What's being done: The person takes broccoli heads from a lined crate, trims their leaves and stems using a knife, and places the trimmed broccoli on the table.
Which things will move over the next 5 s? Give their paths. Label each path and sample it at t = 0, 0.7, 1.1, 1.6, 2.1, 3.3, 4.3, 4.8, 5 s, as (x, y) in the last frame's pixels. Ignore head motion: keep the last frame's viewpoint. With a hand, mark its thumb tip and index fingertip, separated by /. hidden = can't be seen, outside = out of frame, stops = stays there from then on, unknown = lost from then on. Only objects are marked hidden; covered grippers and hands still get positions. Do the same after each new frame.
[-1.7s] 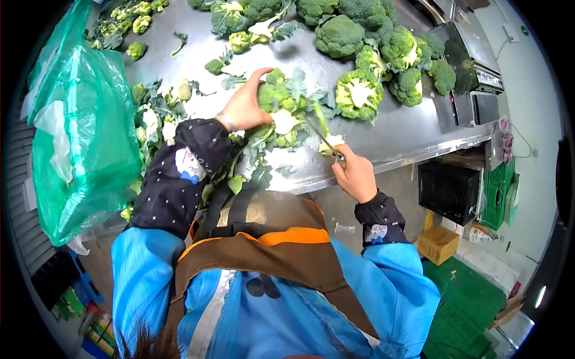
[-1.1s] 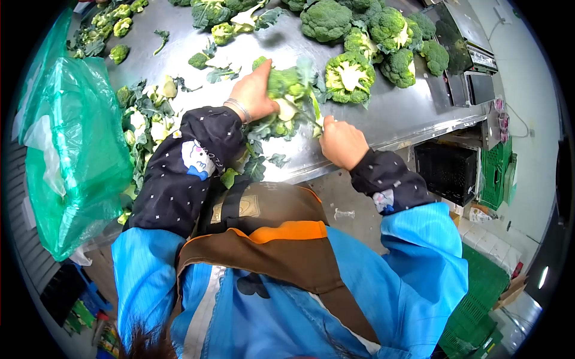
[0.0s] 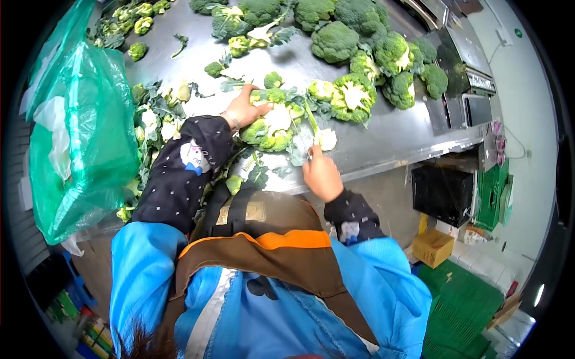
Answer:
curved knife: (305, 145) (292, 155) (283, 137) (297, 125) (285, 162) (301, 162) (276, 155) (271, 127) (274, 120)
broccoli head: (270, 119) (254, 118) (255, 118) (247, 129) (256, 112) (259, 131) (244, 118) (260, 123) (259, 122)
left hand: (272, 106)/(257, 89) (240, 125)/(227, 108) (243, 122)/(226, 108) (236, 145)/(216, 109) (246, 137)/(237, 114) (239, 160)/(242, 141) (244, 139)/(224, 126) (256, 130)/(239, 110) (259, 130)/(239, 110)
right hand: (308, 160)/(311, 150) (302, 168)/(303, 160) (296, 154)/(301, 146) (293, 145)/(296, 141) (290, 174)/(292, 167) (307, 179)/(306, 172) (283, 164)/(283, 157) (288, 149)/(292, 143) (290, 143)/(293, 137)

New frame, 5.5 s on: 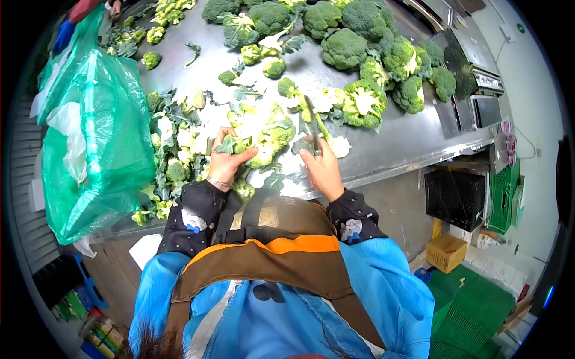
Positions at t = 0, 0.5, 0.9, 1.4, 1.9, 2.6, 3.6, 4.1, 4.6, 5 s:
curved knife: (313, 128) (309, 122) (294, 169) (288, 151) (300, 120) (286, 94) (287, 105) (280, 53) (288, 77) (303, 108)
broccoli head: (261, 133) (265, 163) (256, 131) (242, 129) (167, 156) (236, 145) (408, 140) stops
green broccoli floret: hidden hidden hidden hidden hidden (224, 89) (223, 86) (229, 110) (238, 130) (279, 133)
small round broccoli floret: (273, 67) (273, 67) (273, 67) (273, 67) (273, 67) (273, 67) (273, 67) (270, 67) (269, 96) (268, 97)
left hand: (258, 152)/(237, 138) (246, 160)/(242, 132) (251, 143)/(232, 120) (244, 139)/(224, 121) (142, 173)/(151, 162) (207, 157)/(208, 133) (231, 107)/(225, 78) (230, 121)/(218, 92) (243, 142)/(232, 120) (281, 157)/(258, 124)
right hand: (303, 151)/(308, 138) (298, 160)/(288, 136) (305, 179)/(303, 168) (292, 169)/(293, 158) (295, 149)/(304, 122) (285, 114)/(269, 101) (283, 119)/(289, 102) (267, 81)/(273, 58) (274, 104)/(275, 91) (293, 112)/(277, 116)

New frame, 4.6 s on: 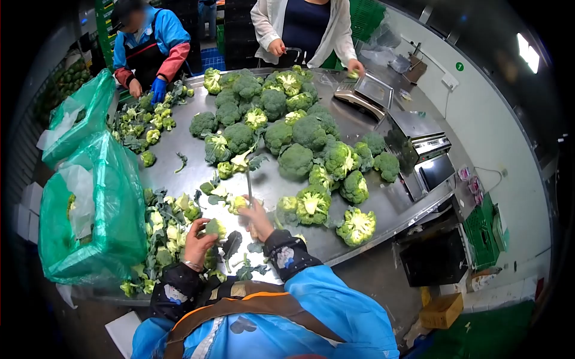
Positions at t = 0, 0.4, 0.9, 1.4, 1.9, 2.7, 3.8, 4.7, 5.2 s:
curved knife: (250, 190) (260, 214) (315, 131) (347, 119) (292, 177) (207, 255) (229, 248) (271, 255) (261, 247)
broccoli head: (72, 204) (72, 204) (72, 204) (72, 204) (72, 204) (72, 204) (74, 211) (230, 226) (247, 230)
green broccoli floret: (214, 229) (244, 232) (316, 115) (337, 128) (354, 138) stops
left hand: (218, 238)/(210, 221) (245, 248)/(227, 225) (193, 282)/(188, 276) (194, 284)/(191, 280) (199, 283)/(196, 279) (78, 285)/(79, 260) (69, 213)/(68, 206) (219, 230)/(203, 216) (249, 241)/(230, 213)
right hand: (239, 211)/(241, 201) (253, 216)/(242, 220) (320, 114)/(314, 117) (345, 109)/(337, 110) (284, 186)/(279, 183) (202, 256)/(204, 255) (217, 259)/(224, 255) (265, 262)/(271, 249) (271, 264)/(271, 256)

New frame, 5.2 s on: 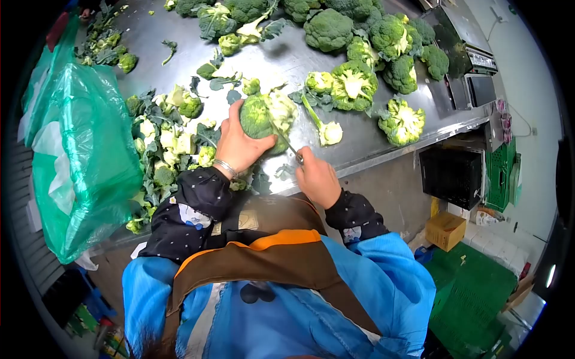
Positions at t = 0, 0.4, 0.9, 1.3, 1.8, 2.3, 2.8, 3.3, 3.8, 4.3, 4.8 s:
curved knife: (287, 144) (288, 118) (292, 163) (294, 137) (311, 151) (277, 164) (278, 160) (277, 151) (271, 152) (300, 130) (313, 128)
broccoli head: (266, 119) (272, 118) (251, 139) (253, 134) (256, 140) (237, 128) (236, 121) (246, 126) (250, 127) (238, 142) (249, 164)
left hand: (272, 138)/(241, 99) (275, 131)/(254, 94) (235, 156)/(230, 113) (244, 152)/(232, 117) (259, 130)/(246, 92) (236, 146)/(223, 110) (237, 131)/(227, 98) (247, 140)/(237, 101) (248, 139)/(223, 110) (221, 165)/(206, 130) (241, 196)/(222, 141)
right hand: (302, 167)/(302, 156) (304, 145)/(308, 137) (306, 179)/(303, 170) (315, 153)/(315, 145) (307, 177)/(307, 173) (289, 181)/(290, 171) (295, 177)/(298, 168) (295, 164)/(296, 163) (287, 172)/(289, 161) (285, 163)/(286, 139) (279, 160)/(284, 142)

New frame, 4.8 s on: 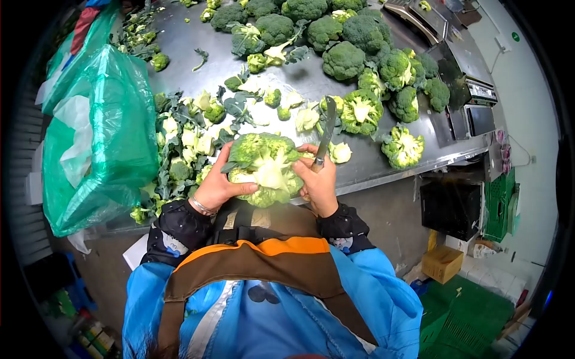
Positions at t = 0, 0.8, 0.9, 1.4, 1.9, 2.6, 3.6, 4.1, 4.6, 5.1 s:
curved knife: (325, 139) (298, 144) (308, 141) (303, 178) (296, 197) (306, 188) (278, 154) (310, 152) (264, 195) (321, 170)
broccoli head: (265, 168) (250, 168) (253, 176) (242, 182) (259, 176) (262, 183) (269, 189) (243, 182) (245, 182) (247, 173)
left hand: (258, 189)/(246, 141) (230, 184)/(240, 157) (231, 192)/(238, 158) (224, 188)/(220, 152) (258, 194)/(247, 149) (262, 182)/(240, 161) (262, 197)/(257, 159) (224, 194)/(218, 156) (240, 193)/(219, 165) (241, 185)/(223, 157)
right hand: (294, 162)/(299, 149) (282, 178)/(290, 149) (275, 177)/(283, 151) (307, 185)/(304, 174) (314, 209)/(317, 198) (325, 187)/(326, 184) (279, 197)/(285, 157) (290, 174)/(299, 159) (290, 198)/(285, 192) (319, 176)/(316, 163)

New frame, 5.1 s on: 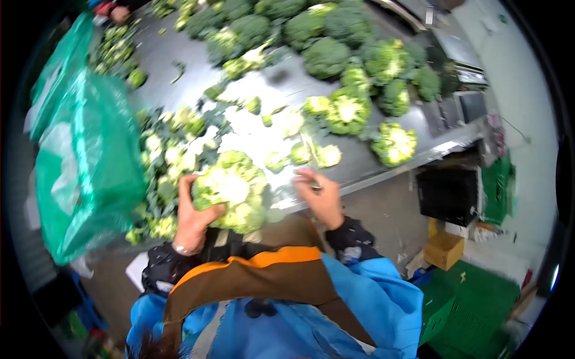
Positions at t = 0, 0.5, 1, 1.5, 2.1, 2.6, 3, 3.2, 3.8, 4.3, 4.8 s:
curved knife: (307, 180) (426, 129) (328, 140) (241, 174) (177, 194) (166, 207) (175, 217) (187, 220) (238, 165) (300, 172) (288, 187)
broccoli head: (231, 191) (387, 130) (390, 114) stops
broccoli head: hidden hidden hidden (87, 198) (87, 198) (88, 199) (83, 179) (89, 176) (56, 171) (261, 149) (259, 171)
white wrapping sheet: (60, 166) (60, 166) (60, 166) (60, 166) (73, 153) (66, 184) stops
left hand: (224, 207)/(204, 178) (255, 195)/(250, 164) (245, 207)/(244, 192) (136, 244)/(135, 213) (57, 190)/(58, 192) (83, 205)/(80, 184) (83, 201)/(73, 163) (85, 195)/(81, 161) (40, 193)/(45, 178) (271, 163)/(235, 139) (275, 187)/(245, 156)
right hand: (306, 186)/(302, 172) (407, 136)/(401, 123) (331, 152)/(335, 142) (247, 199)/(249, 192) (180, 215)/(182, 208) (164, 215)/(169, 207) (176, 227)/(180, 216) (188, 233)/(195, 223) (244, 172)/(247, 159) (304, 192)/(305, 185) (297, 207)/(299, 196)

